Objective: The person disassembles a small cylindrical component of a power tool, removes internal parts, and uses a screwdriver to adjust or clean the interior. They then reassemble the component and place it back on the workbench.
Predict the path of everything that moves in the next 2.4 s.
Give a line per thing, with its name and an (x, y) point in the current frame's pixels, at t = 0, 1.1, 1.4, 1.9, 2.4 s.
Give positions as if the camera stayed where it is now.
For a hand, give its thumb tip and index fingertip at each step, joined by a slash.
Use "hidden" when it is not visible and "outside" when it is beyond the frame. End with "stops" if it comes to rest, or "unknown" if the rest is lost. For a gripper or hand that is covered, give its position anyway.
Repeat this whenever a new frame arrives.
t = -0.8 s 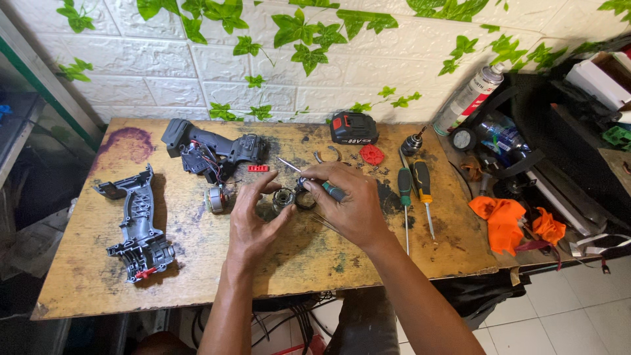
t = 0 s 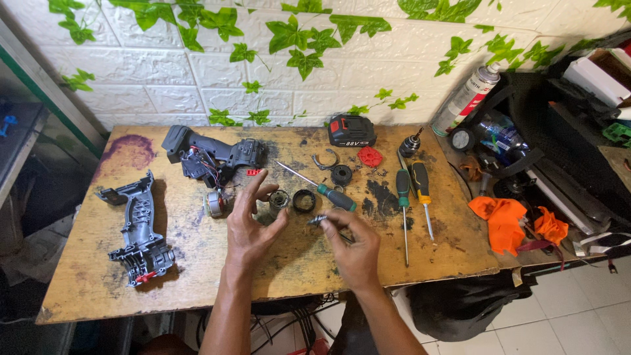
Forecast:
thin metal ring: (279, 199) (280, 200) (280, 199) (259, 213) hidden
left hand: (286, 211)/(265, 170) (285, 211)/(260, 169) (284, 211)/(257, 169) (263, 227)/(239, 182) (282, 231)/(255, 185)
right hand: (328, 223)/(325, 212) (318, 231)/(317, 220) stops

